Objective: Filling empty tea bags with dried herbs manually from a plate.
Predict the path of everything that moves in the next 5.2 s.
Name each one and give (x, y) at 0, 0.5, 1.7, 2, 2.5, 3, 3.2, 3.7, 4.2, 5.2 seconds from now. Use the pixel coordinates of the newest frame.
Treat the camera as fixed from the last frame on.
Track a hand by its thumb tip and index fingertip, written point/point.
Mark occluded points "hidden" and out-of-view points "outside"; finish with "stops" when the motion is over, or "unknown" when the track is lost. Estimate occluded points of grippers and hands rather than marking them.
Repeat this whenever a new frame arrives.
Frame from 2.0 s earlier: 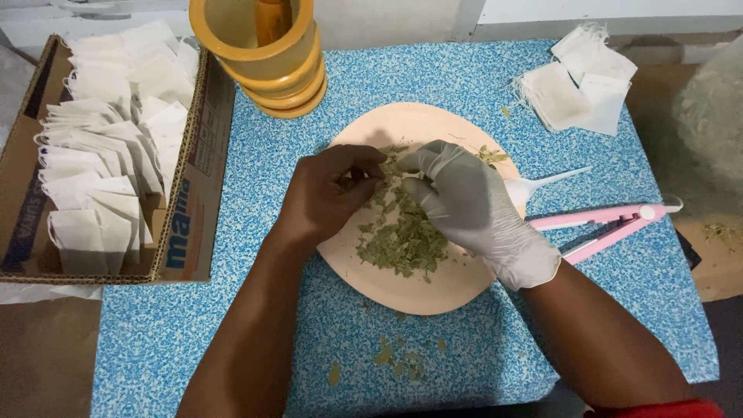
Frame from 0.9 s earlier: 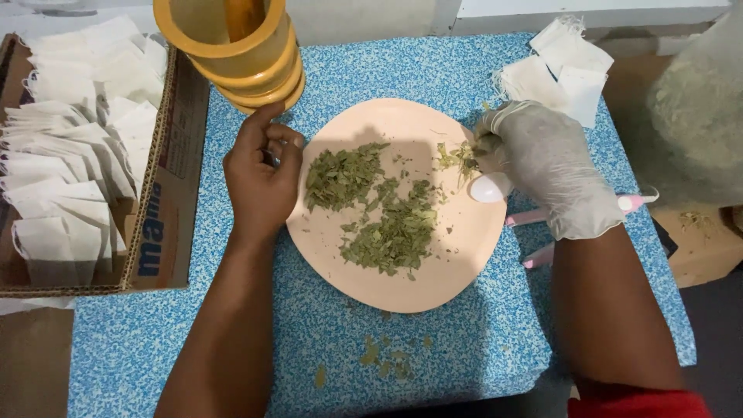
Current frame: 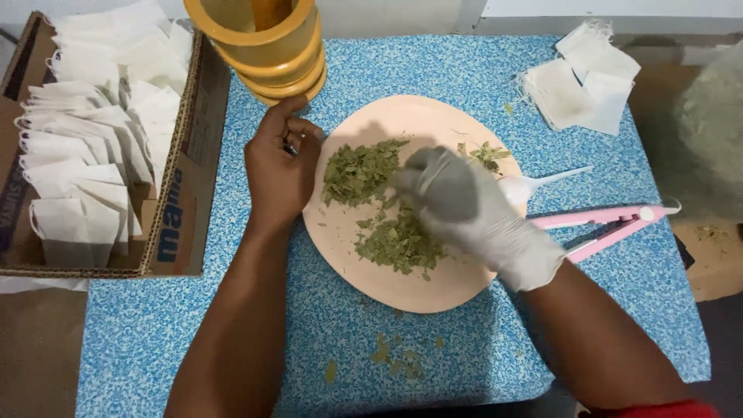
dried green herb leaves: (381, 204) (361, 204) (362, 206) (363, 207) (355, 207) (348, 205) (356, 204) (357, 204) (368, 204) (366, 207)
right hand: (442, 165)/(433, 157) (406, 180)/(398, 172) (404, 191)/(395, 182) (397, 195)/(389, 186) (385, 200)/(378, 189) (374, 199)/(371, 197) (390, 216)/(385, 199) (385, 219)/(379, 204) (399, 216)/(389, 202) (396, 199)/(393, 181)

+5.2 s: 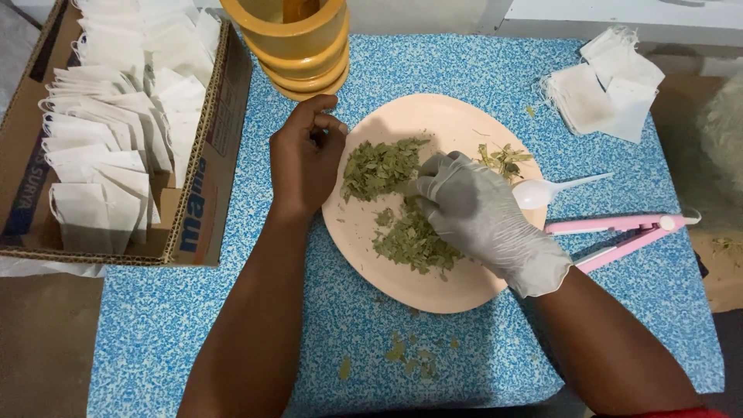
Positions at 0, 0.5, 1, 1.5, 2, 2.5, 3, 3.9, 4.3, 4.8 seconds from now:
right hand: (414, 197)/(410, 178) (407, 207)/(406, 201) (411, 206)/(414, 202) (424, 201)/(418, 201) (432, 198)/(419, 190) (419, 192)/(409, 177) (396, 173)/(396, 162) (390, 163)/(387, 159) (396, 166)/(390, 158) (423, 187)/(419, 180)

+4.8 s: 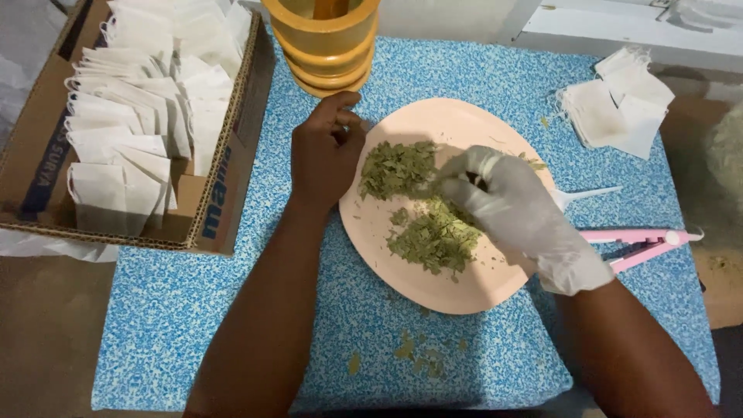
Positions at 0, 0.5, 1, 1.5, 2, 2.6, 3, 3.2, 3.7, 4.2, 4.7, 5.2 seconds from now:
right hand: (441, 191)/(436, 185) (474, 208)/(464, 208) (464, 213)/(455, 212) (463, 210)/(453, 205) (438, 200)/(427, 194) (438, 190)/(427, 182) (431, 200)/(422, 190) (438, 204)/(427, 195) (449, 200)/(442, 187) (453, 191)/(437, 185) (444, 186)/(430, 177) (448, 192)/(441, 186)

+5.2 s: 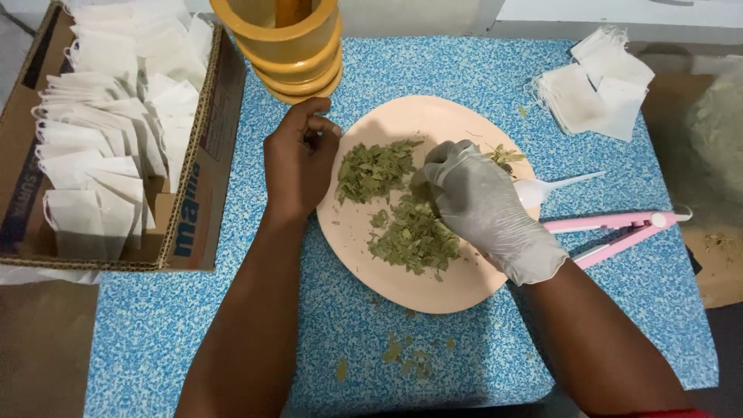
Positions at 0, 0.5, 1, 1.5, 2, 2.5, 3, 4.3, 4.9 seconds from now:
right hand: (424, 188)/(418, 182) (434, 187)/(422, 184) (421, 194)/(407, 188) (414, 189)/(399, 180) (428, 186)/(415, 178) (426, 197)/(417, 190) (427, 187)/(415, 179) (432, 188)/(424, 188) (432, 184)/(429, 182)

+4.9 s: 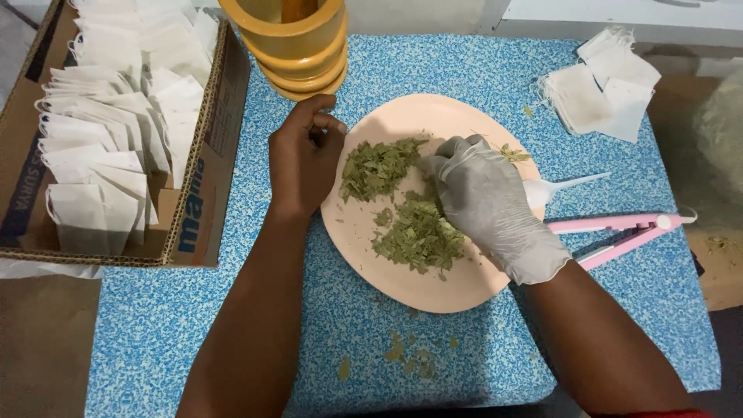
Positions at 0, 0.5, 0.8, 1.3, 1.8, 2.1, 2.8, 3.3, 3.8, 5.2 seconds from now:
dried green herb leaves: (403, 206) (403, 205) (404, 206) (404, 206) (404, 206) (404, 207) (405, 206) (405, 206) (387, 200) (394, 202)
right hand: (437, 184)/(435, 183) (433, 193)/(428, 186) (436, 187)/(429, 182) (418, 188)/(413, 182) (417, 190)/(416, 188) (420, 185)/(419, 193) (519, 148)/(512, 149) (435, 182)/(414, 180) (389, 210)/(382, 204) (396, 206)/(392, 204)

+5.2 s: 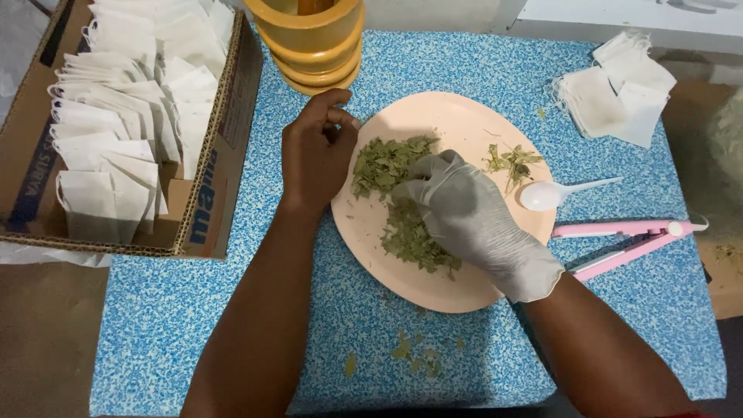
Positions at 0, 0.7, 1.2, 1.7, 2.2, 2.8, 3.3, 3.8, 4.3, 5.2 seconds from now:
dried green herb leaves: (404, 200) (400, 196) (398, 194) (393, 194) (393, 194) (394, 194) (397, 196) (392, 190) (395, 189) (405, 199)
right hand: (407, 204)/(403, 202) (399, 200)/(396, 203) (395, 196)/(393, 204) (393, 199)/(391, 200) (395, 195)/(385, 202) (407, 218)/(402, 220) (409, 203)/(404, 197) (380, 185)/(389, 157) (380, 220)/(365, 185) (423, 217)/(437, 135)

